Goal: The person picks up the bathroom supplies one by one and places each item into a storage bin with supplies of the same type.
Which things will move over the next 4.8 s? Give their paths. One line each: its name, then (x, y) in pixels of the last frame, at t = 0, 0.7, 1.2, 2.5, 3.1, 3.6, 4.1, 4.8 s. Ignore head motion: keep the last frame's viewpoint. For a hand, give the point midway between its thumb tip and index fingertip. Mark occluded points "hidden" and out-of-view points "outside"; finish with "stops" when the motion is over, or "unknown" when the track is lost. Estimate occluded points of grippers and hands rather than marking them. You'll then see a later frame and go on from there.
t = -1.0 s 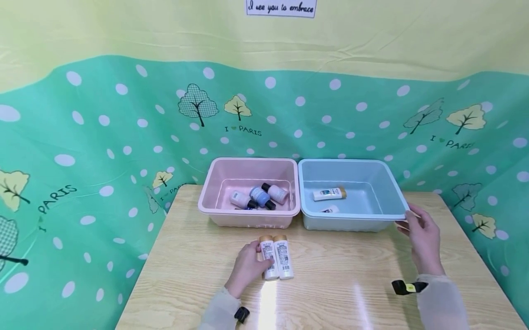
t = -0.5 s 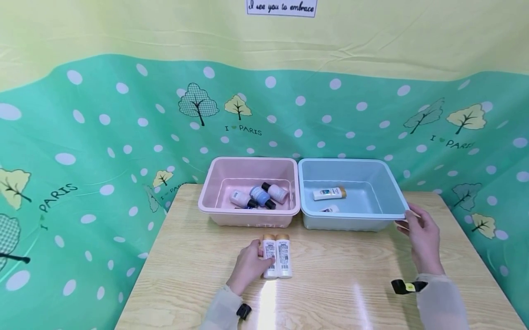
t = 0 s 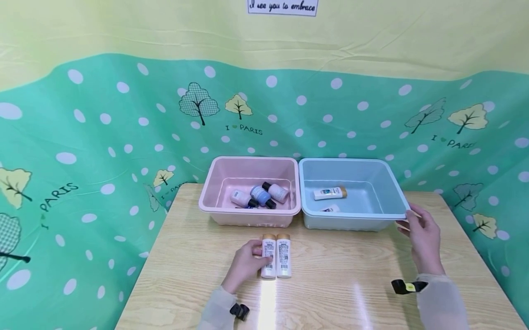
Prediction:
white shampoo bottle with gold cap: (269, 256) (275, 252) (286, 236) (336, 161) (334, 171) (330, 197) stops
left hand: (264, 253) (271, 247) (282, 233) (333, 159) (331, 167) (331, 165) (335, 166) (298, 199)

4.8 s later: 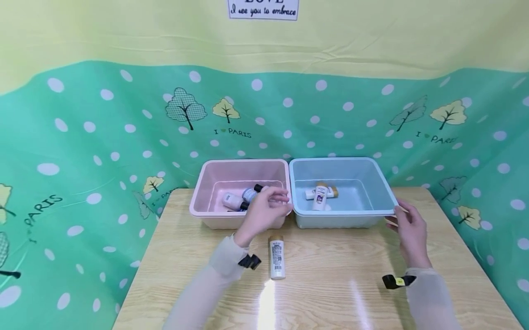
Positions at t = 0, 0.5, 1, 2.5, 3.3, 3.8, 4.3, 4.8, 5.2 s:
white shampoo bottle with gold cap: (277, 257) (277, 257) (277, 257) (279, 256) (283, 257) (291, 250) (299, 227) (308, 192) (320, 169)
left hand: (288, 200) (276, 233) (269, 247) (278, 252) (282, 251) (291, 243) (298, 220) (308, 184) (320, 163)

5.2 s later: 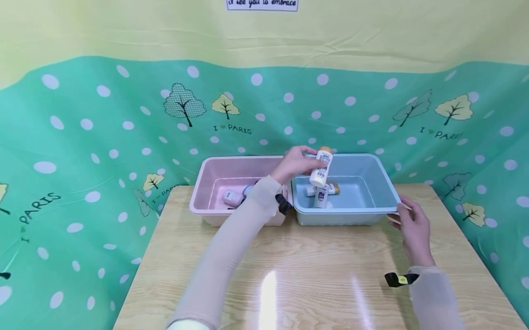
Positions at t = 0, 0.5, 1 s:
white shampoo bottle with gold cap: (322, 167) (326, 167) (329, 175)

